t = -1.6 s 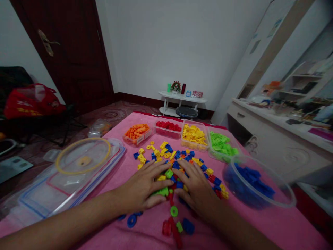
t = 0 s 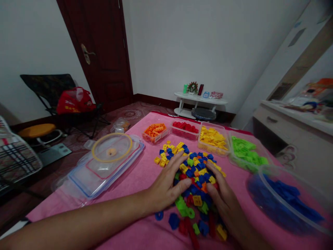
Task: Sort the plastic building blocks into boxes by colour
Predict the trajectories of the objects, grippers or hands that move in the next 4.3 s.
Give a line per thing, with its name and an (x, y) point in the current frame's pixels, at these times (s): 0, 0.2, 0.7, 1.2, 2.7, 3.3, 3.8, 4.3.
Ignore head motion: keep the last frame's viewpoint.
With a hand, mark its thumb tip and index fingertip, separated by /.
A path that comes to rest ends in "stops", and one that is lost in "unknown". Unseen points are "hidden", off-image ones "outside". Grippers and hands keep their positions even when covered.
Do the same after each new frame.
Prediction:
first handful of yellow blocks: hidden hidden hidden hidden hidden (204, 145) (204, 147) (217, 134)
left hand: (189, 180)/(188, 156) (186, 151)/(190, 147) (178, 151)/(184, 147) (178, 153)/(183, 151) (188, 158)/(191, 156) (189, 145)/(189, 140) (209, 149)/(215, 136) (194, 138)/(198, 133)
right hand: (208, 181)/(207, 165) (207, 164)/(201, 159) (207, 160)/(201, 154) unknown

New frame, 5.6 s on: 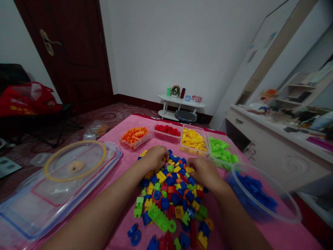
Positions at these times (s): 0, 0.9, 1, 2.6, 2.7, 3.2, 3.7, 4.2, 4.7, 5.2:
second handful of yellow blocks: hidden (169, 156) (169, 154) (194, 135) hidden hidden hidden hidden hidden hidden
handful of red blocks: hidden hidden hidden hidden hidden hidden hidden hidden (190, 167) (169, 169)
left hand: (163, 162)/(168, 162) (173, 145)/(179, 149) (172, 146)/(177, 147) (198, 116)/(199, 123) (205, 121)/(203, 127) (180, 162)/(183, 162) (165, 181)/(168, 177) (159, 185)/(165, 182) (168, 170)/(167, 171) (176, 151)/(181, 161)
right hand: (194, 171)/(190, 169) (194, 166)/(190, 163) (198, 174)/(192, 172) (233, 137)/(229, 138) (221, 140)/(218, 141) (199, 162)/(193, 157) (191, 179)/(187, 180) (178, 188)/(175, 186) (195, 168)/(193, 166) (183, 161)/(181, 157)

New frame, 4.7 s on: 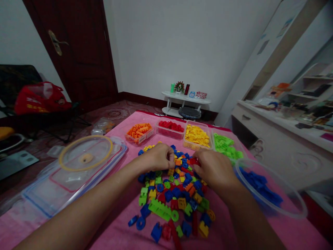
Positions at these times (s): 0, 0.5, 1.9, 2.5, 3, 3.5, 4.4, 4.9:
handful of red blocks: (193, 162) (172, 162) hidden (176, 164) (168, 133) (173, 126) hidden hidden
left hand: (171, 164)/(170, 165) (179, 145)/(184, 155) (169, 175)/(173, 178) (181, 146)/(189, 161) (170, 124)/(174, 126) (176, 117)/(175, 119) (174, 157)/(179, 154) (174, 151)/(177, 147)
right hand: (197, 162)/(196, 160) (186, 155)/(184, 152) (201, 170)/(201, 170) (183, 159)/(182, 152) (202, 141)/(202, 145) (204, 142)/(202, 145) (185, 164)/(183, 156) (192, 161)/(189, 156)

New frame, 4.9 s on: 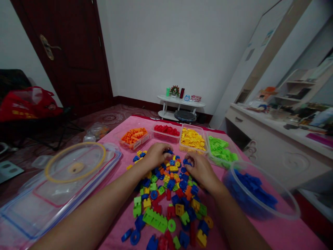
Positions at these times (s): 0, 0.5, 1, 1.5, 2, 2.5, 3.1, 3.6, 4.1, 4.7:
first handful of blue blocks: (187, 162) (186, 159) (194, 164) (193, 166) (197, 157) (189, 164) (260, 160) hidden hidden hidden
left hand: (170, 156)/(173, 152) (186, 156)/(192, 148) (166, 156)/(168, 155) (166, 168)/(169, 164) (173, 157)/(175, 153) (184, 157)/(190, 144) (183, 154)/(187, 149) (174, 157)/(178, 155) (163, 157)/(166, 158) (163, 171)/(165, 167)
right hand: (188, 165)/(185, 161) (188, 151)/(185, 151) (189, 164)/(190, 164) (187, 169)/(192, 168) (189, 156)/(188, 155) (188, 148)/(183, 152) (245, 162)/(246, 161) (207, 160)/(203, 159) (180, 181)/(171, 174) (188, 162)/(185, 160)

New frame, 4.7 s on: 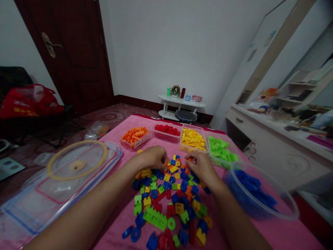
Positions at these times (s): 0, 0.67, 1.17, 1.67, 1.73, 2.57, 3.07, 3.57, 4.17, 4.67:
handful of orange blocks: hidden (186, 165) (188, 159) (168, 153) (166, 152) (162, 149) (161, 148) (152, 142) (140, 133) hidden
left hand: (164, 170)/(166, 167) (169, 165)/(171, 164) (171, 160)/(173, 160) unknown
right hand: (189, 162)/(185, 159) (186, 166)/(182, 164) (186, 160)/(182, 159) (178, 159)/(175, 153) (175, 163)/(173, 160) (182, 161)/(180, 157) (174, 163)/(170, 160) (182, 150)/(182, 145) (191, 152)/(189, 152) (187, 172)/(181, 168)

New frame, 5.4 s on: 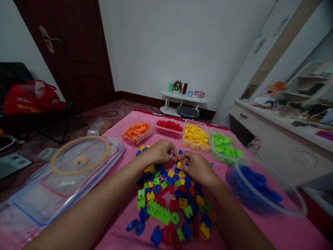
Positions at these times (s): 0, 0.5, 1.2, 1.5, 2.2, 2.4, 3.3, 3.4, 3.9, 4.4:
second handful of blue blocks: hidden hidden hidden hidden (198, 165) (199, 167) (198, 148) (200, 147) (190, 157) (189, 154)
left hand: (173, 159)/(177, 158) (178, 153)/(178, 153) (210, 219)/(216, 197) (198, 185)/(199, 167) (159, 171)/(167, 160) (162, 171)/(170, 162) (182, 157)/(180, 152) (182, 160)/(182, 154) (178, 165)/(181, 158) (197, 158)/(201, 146)
right hand: (183, 167)/(180, 161) (184, 154)/(187, 153) (201, 146)/(202, 148) (198, 148)/(198, 149) (199, 171)/(196, 163) (201, 171)/(198, 166) (201, 147)/(199, 145) (205, 145)/(199, 143) (187, 156)/(188, 155) (195, 144)/(188, 152)

